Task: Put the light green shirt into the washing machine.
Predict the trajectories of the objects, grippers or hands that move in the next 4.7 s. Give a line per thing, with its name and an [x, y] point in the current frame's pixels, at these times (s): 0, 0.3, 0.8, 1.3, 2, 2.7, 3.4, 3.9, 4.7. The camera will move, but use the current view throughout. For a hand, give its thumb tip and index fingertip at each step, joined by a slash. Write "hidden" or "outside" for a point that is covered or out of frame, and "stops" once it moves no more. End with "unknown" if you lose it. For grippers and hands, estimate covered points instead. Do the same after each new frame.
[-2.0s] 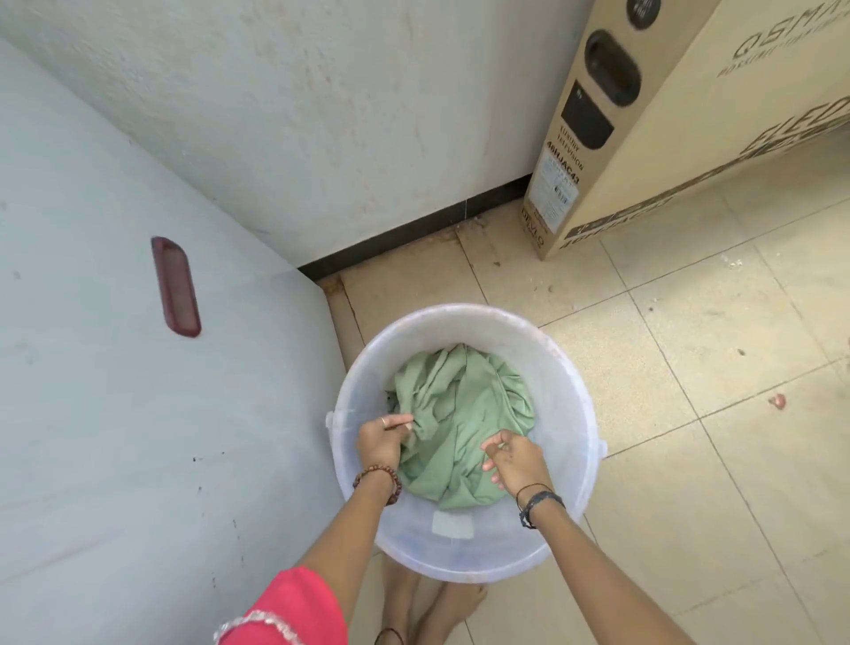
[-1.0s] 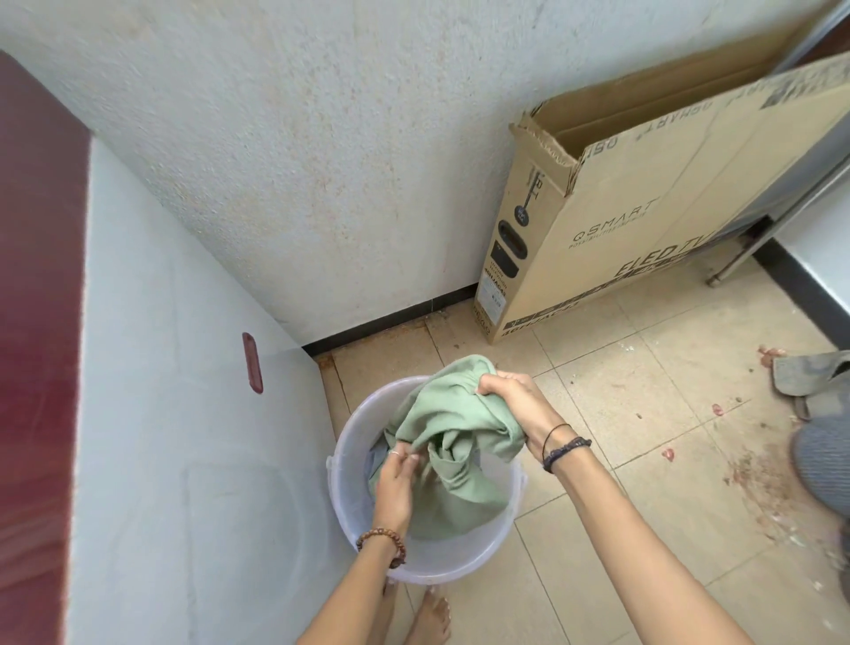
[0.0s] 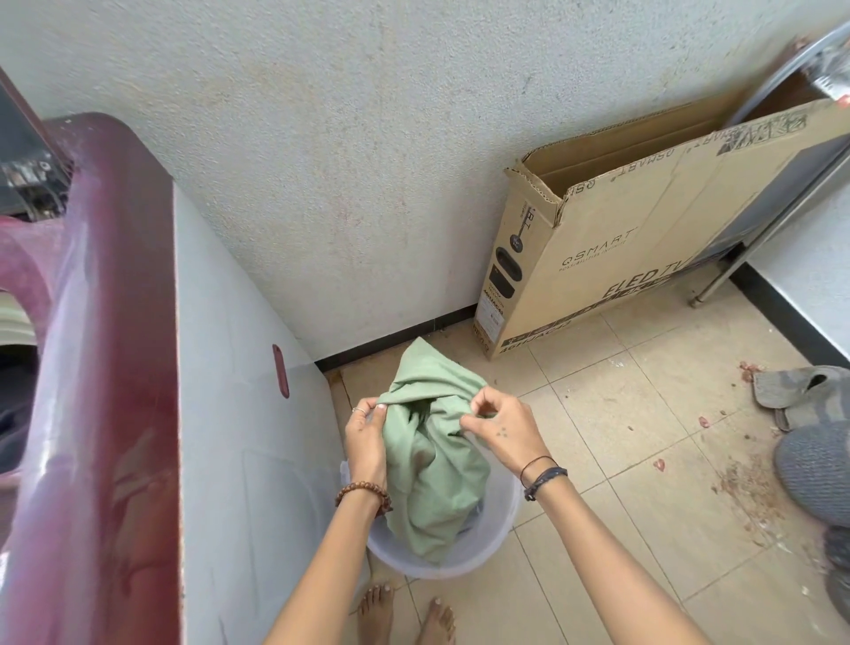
light green shirt: [433, 446] [447, 435] [440, 421] [424, 432] [445, 458] [430, 470] [439, 448] [445, 426] [440, 414]
left hand: [382, 405]/[393, 408] [385, 403]/[391, 414] [446, 436]/[458, 405] [393, 399]/[399, 387] [413, 418]/[440, 408] [426, 406]/[438, 403] [426, 411]/[413, 380] [353, 321]/[347, 312] [347, 235]/[311, 279]
right hand: [459, 424]/[474, 423] [490, 406]/[499, 403] [469, 410]/[455, 385] [462, 394]/[457, 431] [481, 432]/[473, 421] [486, 481]/[462, 477] [525, 410]/[520, 420] [539, 435]/[553, 407] [600, 302]/[570, 289]

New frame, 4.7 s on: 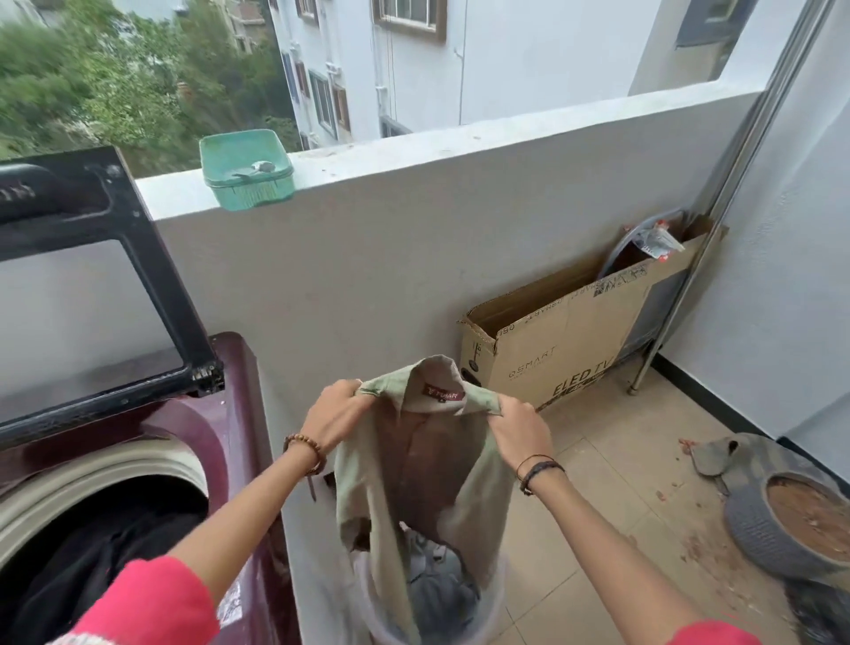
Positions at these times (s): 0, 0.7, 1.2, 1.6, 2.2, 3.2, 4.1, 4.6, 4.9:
light green shirt: [425, 472] [411, 477] [366, 360] [175, 229] outside outside outside [118, 575] [135, 588]
left hand: [378, 393]/[362, 413] [324, 392]/[325, 406] [208, 210]/[227, 246] outside unknown
right hand: [492, 410]/[481, 404] [483, 405]/[469, 401] [418, 214]/[424, 232] outside unknown

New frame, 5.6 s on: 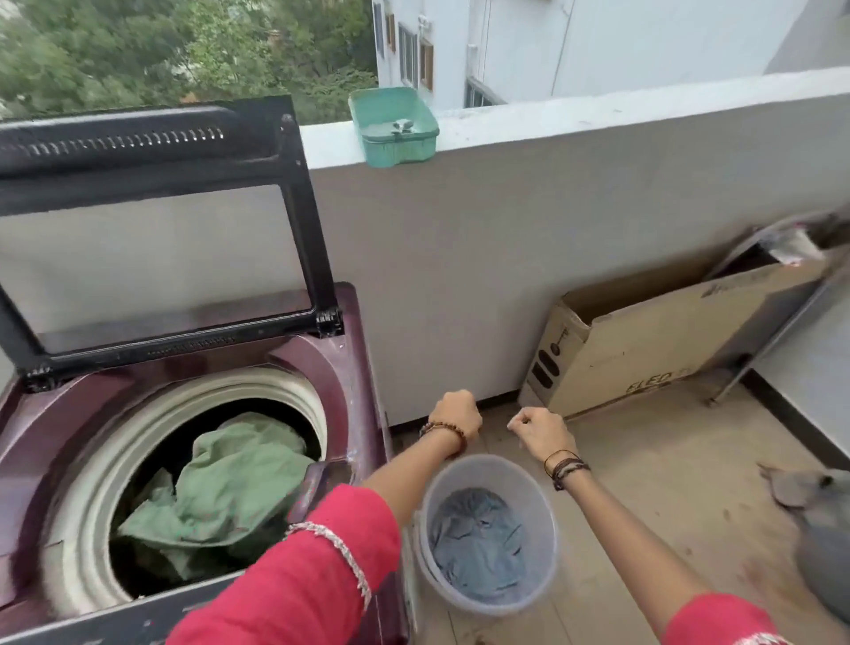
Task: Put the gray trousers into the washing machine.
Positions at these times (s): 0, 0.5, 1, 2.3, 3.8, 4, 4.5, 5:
gray trousers: [478, 543] [478, 543] [478, 543] [483, 535] [505, 502] [498, 488] [493, 508] [506, 476]
left hand: [466, 419]/[472, 422] [488, 492]/[487, 497] [474, 560]/[473, 567] [485, 547]/[490, 535] [483, 500]/[487, 490] [481, 492]/[485, 485] [506, 497]/[514, 491] [512, 441]/[492, 438]
right hand: [515, 426]/[509, 435] [555, 493]/[551, 499] [532, 550]/[528, 553] [486, 529]/[488, 526] [549, 486]/[548, 495] [554, 473]/[562, 449] [508, 479]/[514, 478] [521, 502]/[518, 500]

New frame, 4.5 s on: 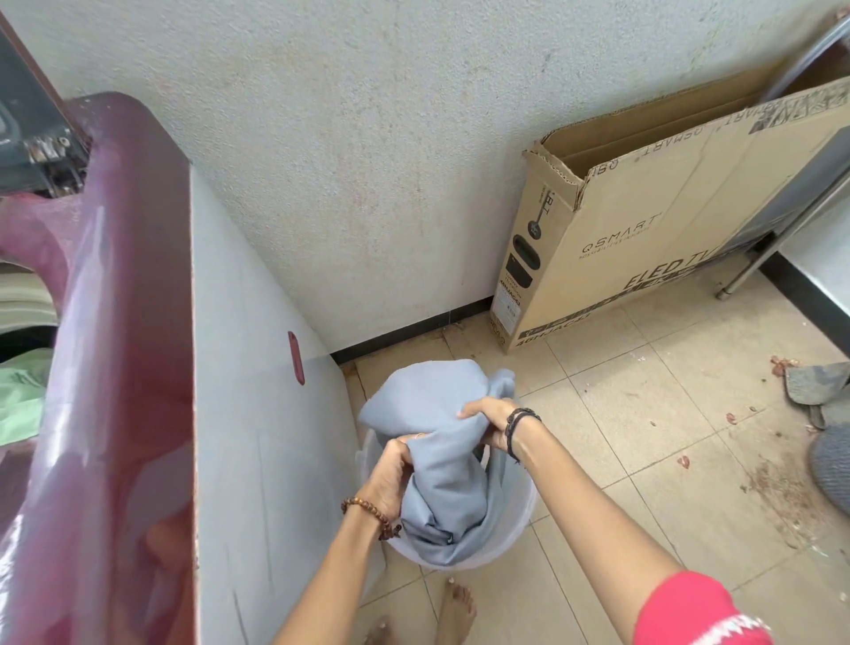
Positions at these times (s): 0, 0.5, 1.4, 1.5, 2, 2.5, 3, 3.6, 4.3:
gray trousers: [438, 452] [456, 407] [437, 438] [436, 439] [435, 438] [442, 355] [491, 247] hidden hidden
left hand: [445, 445]/[460, 433] [455, 360]/[430, 358] [396, 382]/[386, 357] [398, 379]/[387, 367] [360, 347]/[352, 365] [254, 73]/[243, 73] unknown
right hand: [456, 413]/[463, 411] [471, 446]/[466, 446] [500, 432]/[501, 429] [496, 423]/[496, 421] [514, 378]/[524, 418] [571, 127]/[579, 210] unknown

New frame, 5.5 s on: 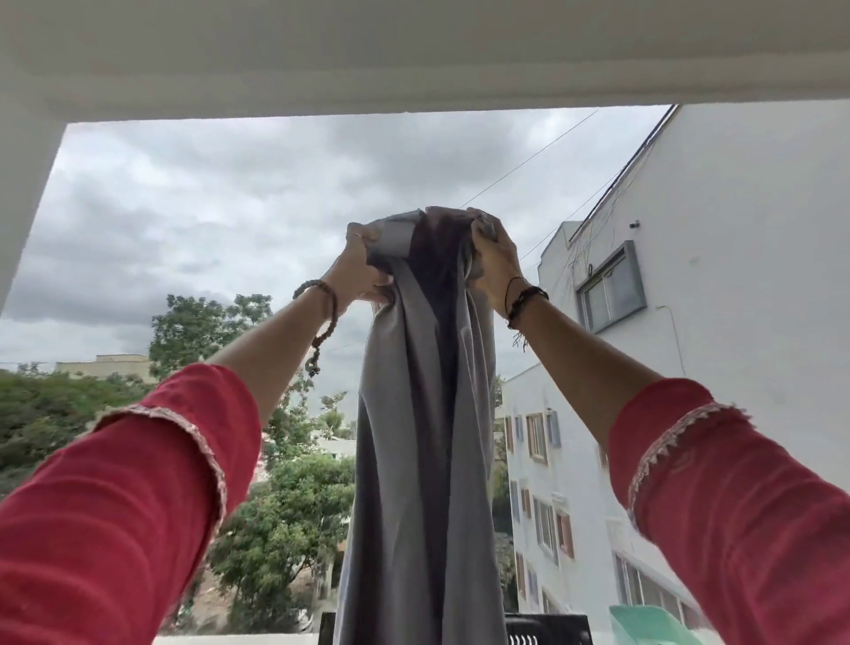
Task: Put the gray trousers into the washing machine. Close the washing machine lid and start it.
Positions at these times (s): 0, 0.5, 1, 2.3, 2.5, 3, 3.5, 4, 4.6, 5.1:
gray trousers: [425, 419] [441, 571] outside outside outside outside outside outside stops
washing machine lid: [538, 630] [538, 630] [538, 630] [538, 630] [538, 630] [538, 630] [538, 630] [538, 630] [538, 630] outside
left hand: [383, 275]/[377, 240] [383, 406]/[378, 410] [352, 560]/[341, 580] outside outside outside outside outside outside/[440, 632] outside/[450, 607]
right hand: [470, 229]/[464, 214] [472, 369]/[474, 408] [472, 517]/[500, 530] outside outside outside outside outside outside outside/[486, 608]

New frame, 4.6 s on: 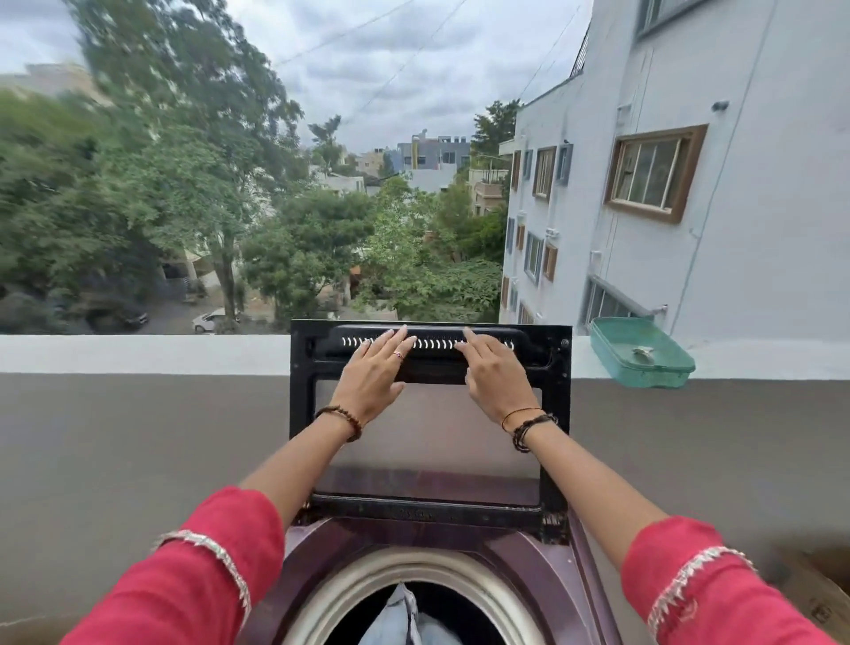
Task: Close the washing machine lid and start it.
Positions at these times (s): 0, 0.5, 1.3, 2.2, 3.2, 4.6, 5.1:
washing machine lid: [430, 426] [432, 424] [421, 429] [426, 523] [427, 548] [434, 535] [434, 535]
left hand: [404, 379]/[411, 330] [424, 348]/[427, 308] [408, 347]/[408, 350] outside/[371, 644] outside outside outside
right hand: [475, 376]/[463, 352] [474, 346]/[465, 310] [460, 356]/[464, 348] outside outside outside outside

